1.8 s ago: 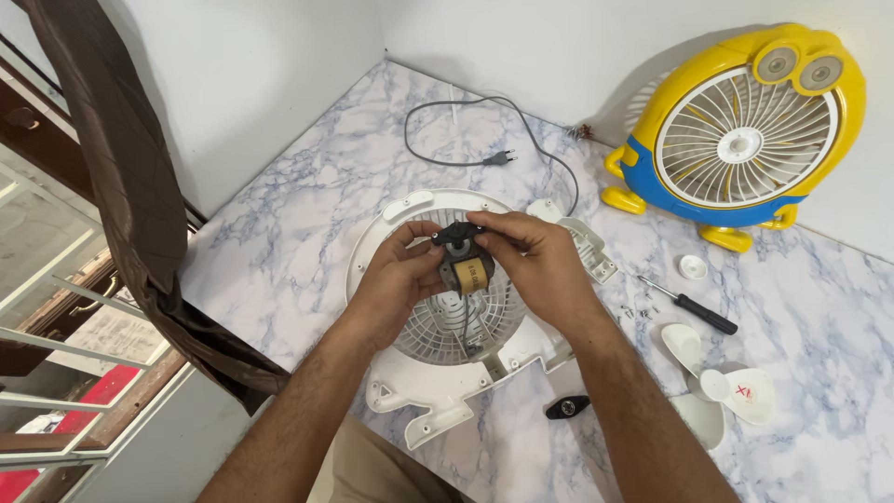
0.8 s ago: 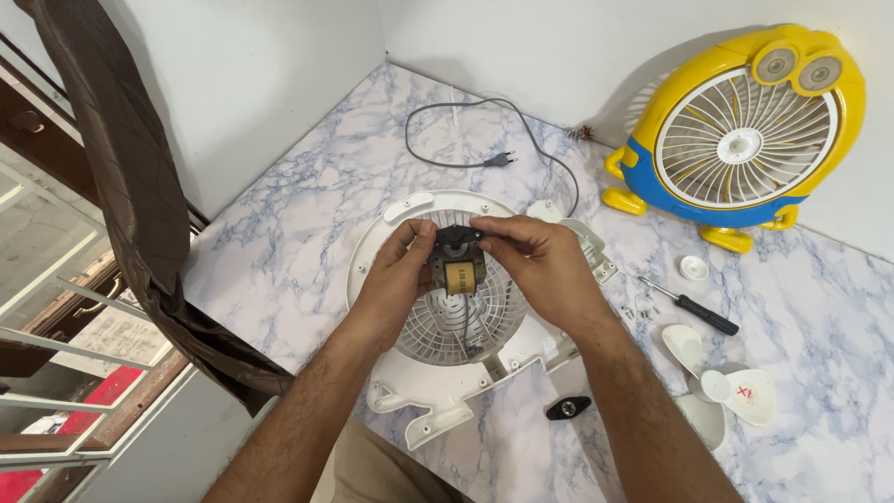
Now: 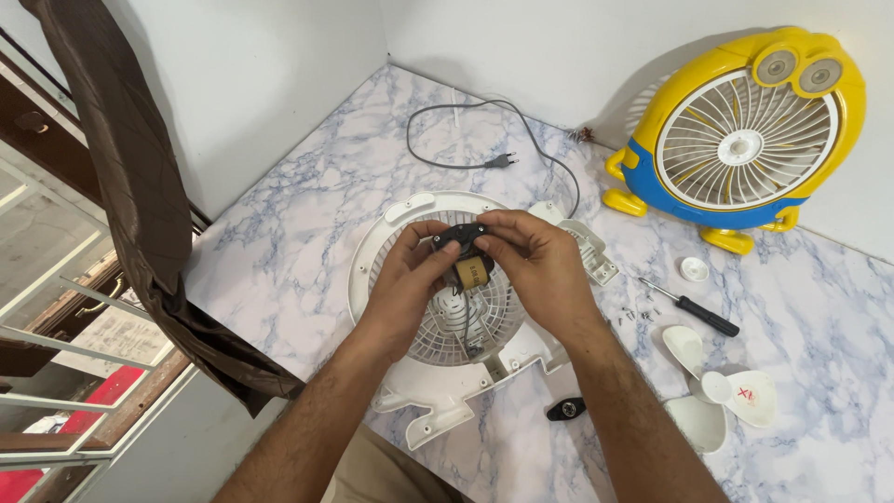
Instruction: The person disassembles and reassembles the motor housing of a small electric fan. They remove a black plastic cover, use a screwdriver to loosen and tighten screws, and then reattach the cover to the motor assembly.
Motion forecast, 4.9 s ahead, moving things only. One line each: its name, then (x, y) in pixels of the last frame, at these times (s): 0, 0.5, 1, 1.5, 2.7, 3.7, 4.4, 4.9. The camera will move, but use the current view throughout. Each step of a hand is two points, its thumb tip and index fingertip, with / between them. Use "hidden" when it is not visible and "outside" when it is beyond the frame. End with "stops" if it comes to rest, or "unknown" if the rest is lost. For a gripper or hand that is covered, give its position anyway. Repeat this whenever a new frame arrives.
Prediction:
small fan motor with yellow coil: (468, 268) (476, 269) (461, 257) (479, 251) stops
left hand: (449, 244)/(451, 232) (455, 257)/(454, 229) (437, 248)/(440, 224) (440, 258)/(454, 237) (456, 253)/(468, 213) stops
right hand: (484, 244)/(479, 220) (490, 241)/(480, 216) (467, 255)/(466, 229) (463, 269)/(465, 216) (454, 275)/(466, 215) stops

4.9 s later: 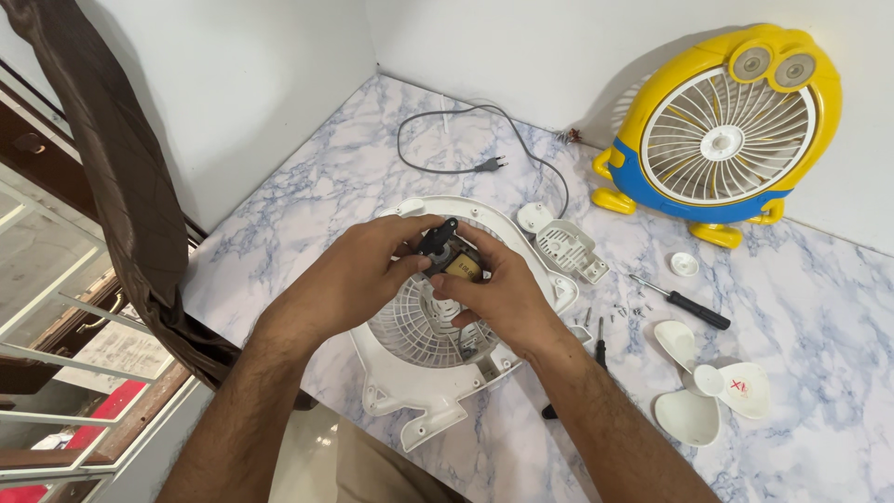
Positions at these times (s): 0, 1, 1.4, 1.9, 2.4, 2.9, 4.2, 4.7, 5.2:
black plastic motor cover: (437, 236) (433, 239) (431, 238) (428, 240) (429, 234) (429, 230) (421, 219) (422, 221) (430, 230)
left hand: (429, 261)/(446, 226) (423, 270)/(437, 226) (427, 270)/(441, 225) (430, 261)/(438, 225) (428, 254)/(437, 220) (427, 252)/(436, 217) (421, 242)/(424, 205) (402, 235)/(418, 211) (417, 248)/(424, 216)
right hand: (436, 283)/(446, 227) (433, 284)/(443, 224) (434, 285)/(442, 225) (432, 286)/(449, 226) (430, 286)/(451, 228) (431, 283)/(435, 239) (433, 289)/(433, 254) stops

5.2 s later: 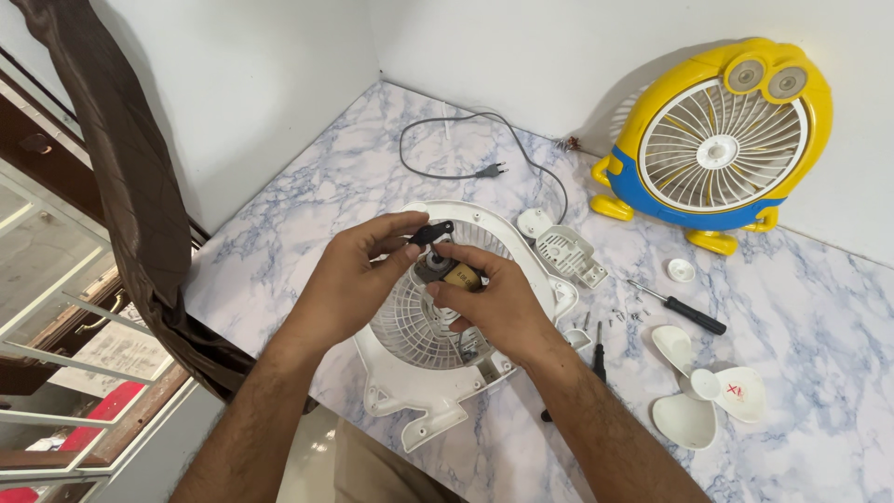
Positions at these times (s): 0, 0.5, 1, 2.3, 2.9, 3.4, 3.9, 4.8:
small fan motor with yellow coil: (451, 272) (450, 288) (441, 284) (430, 299) (441, 309) (463, 304) stops
black plastic motor cover: (430, 233) (423, 234) (428, 231) (437, 246) (438, 253) (458, 277) (516, 308) (566, 345)
left hand: (418, 251)/(425, 220) (412, 256)/(415, 211) (407, 251)/(419, 227) (419, 260)/(429, 232) (421, 271)/(429, 238) (439, 295)/(443, 250) (483, 323)/(502, 292) (545, 357)/(550, 312)
right hand: (432, 291)/(432, 252) (430, 311)/(425, 269) (448, 328)/(430, 290) (441, 323)/(428, 305) (464, 337)/(430, 307) (494, 265)/(468, 254) (514, 325)/(507, 296) (571, 354)/(598, 308)

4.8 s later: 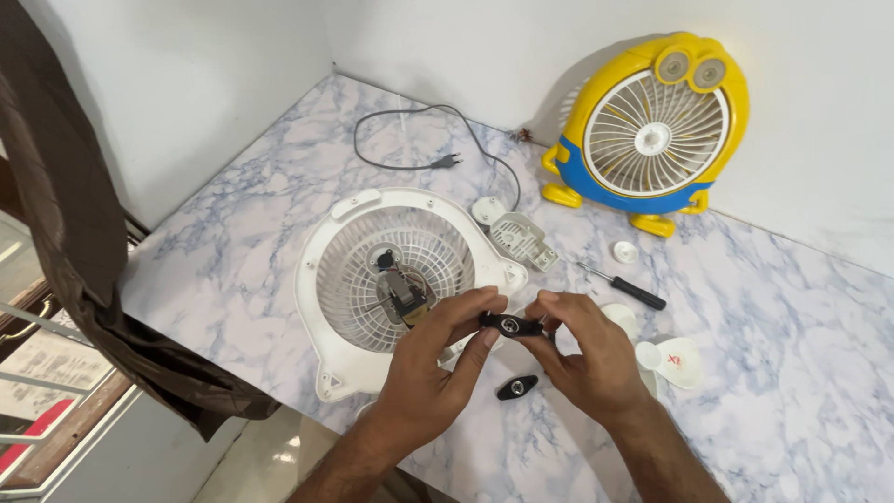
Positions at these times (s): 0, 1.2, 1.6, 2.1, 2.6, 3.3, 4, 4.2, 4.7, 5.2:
black plastic motor cover: (510, 326) (545, 333) (541, 326) (534, 332) (528, 332) (500, 317) (517, 334) (517, 333) (533, 335) (526, 334)
black-handled screwdriver: (544, 343) (544, 343) (544, 343) (544, 343) (544, 343) (554, 340) (559, 315) (555, 321) (565, 352) (560, 348)
left hand: (490, 337)/(493, 294) (522, 351)/(539, 331) (517, 347)/(533, 337) (528, 351)/(537, 313) (524, 349)/(531, 317) (499, 332)/(504, 308) (518, 349)/(517, 317) (512, 346)/(512, 329) (527, 366)/(520, 355) (521, 345)/(529, 329)
right hand: (517, 336)/(539, 289) (551, 345)/(547, 310) (552, 338)/(557, 294) (552, 340)/(558, 307) (550, 343)/(557, 312) (541, 351)/(549, 331) (551, 329)/(565, 302) (554, 328)/(561, 312) (533, 343)/(535, 317) (534, 345)/(530, 325)

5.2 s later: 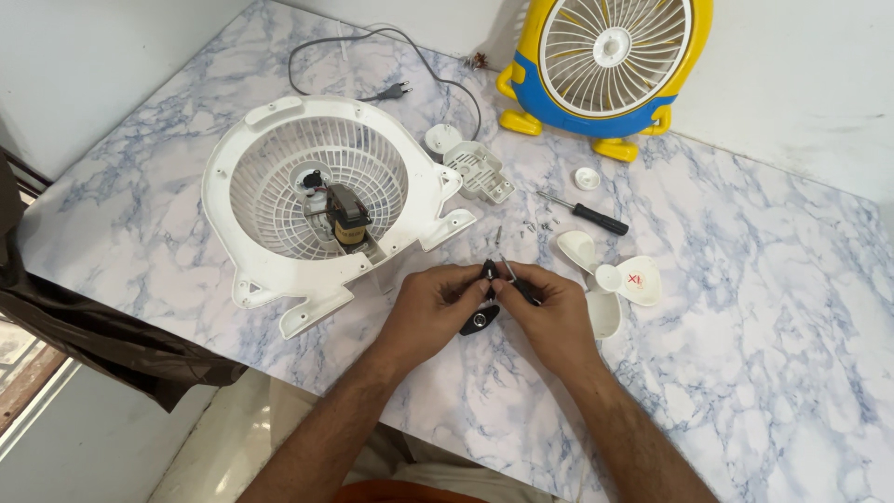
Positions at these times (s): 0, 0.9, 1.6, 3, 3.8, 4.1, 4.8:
left hand: (485, 287)/(493, 271) (483, 294)/(487, 287) (477, 279)/(493, 268) (481, 283)/(486, 269) (482, 293)/(483, 285) (485, 289)/(492, 261) (468, 272)/(474, 251)
right hand: (499, 289)/(495, 269) (495, 291)/(491, 287) (502, 282)/(493, 272) (495, 285)/(494, 275) (490, 290)/(492, 291) (499, 275)/(500, 275) (510, 285)/(510, 247)

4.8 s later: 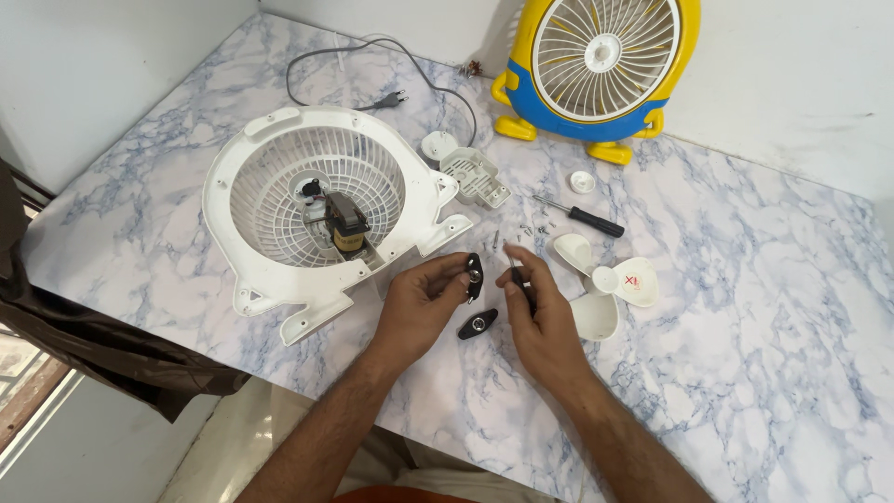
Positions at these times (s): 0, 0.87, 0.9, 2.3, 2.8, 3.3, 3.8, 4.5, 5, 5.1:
black-handled screwdriver: (522, 282) (534, 290) (534, 290) (539, 276) (553, 289) (533, 288) (522, 291) stops
left hand: (465, 279)/(472, 258) (487, 297)/(475, 252) (488, 298)/(473, 249) (483, 297)/(475, 258) (481, 297)/(473, 257) (487, 303)/(479, 264) (483, 299)/(482, 275) (479, 300)/(478, 275) (484, 306)/(484, 282) (483, 305)/(483, 282)
right hand: (508, 291)/(507, 254) (505, 289)/(502, 279) (506, 289)/(503, 279) (537, 289)/(548, 253) (533, 293)/(515, 279) (509, 295)/(496, 278) (500, 299)/(496, 279) stops

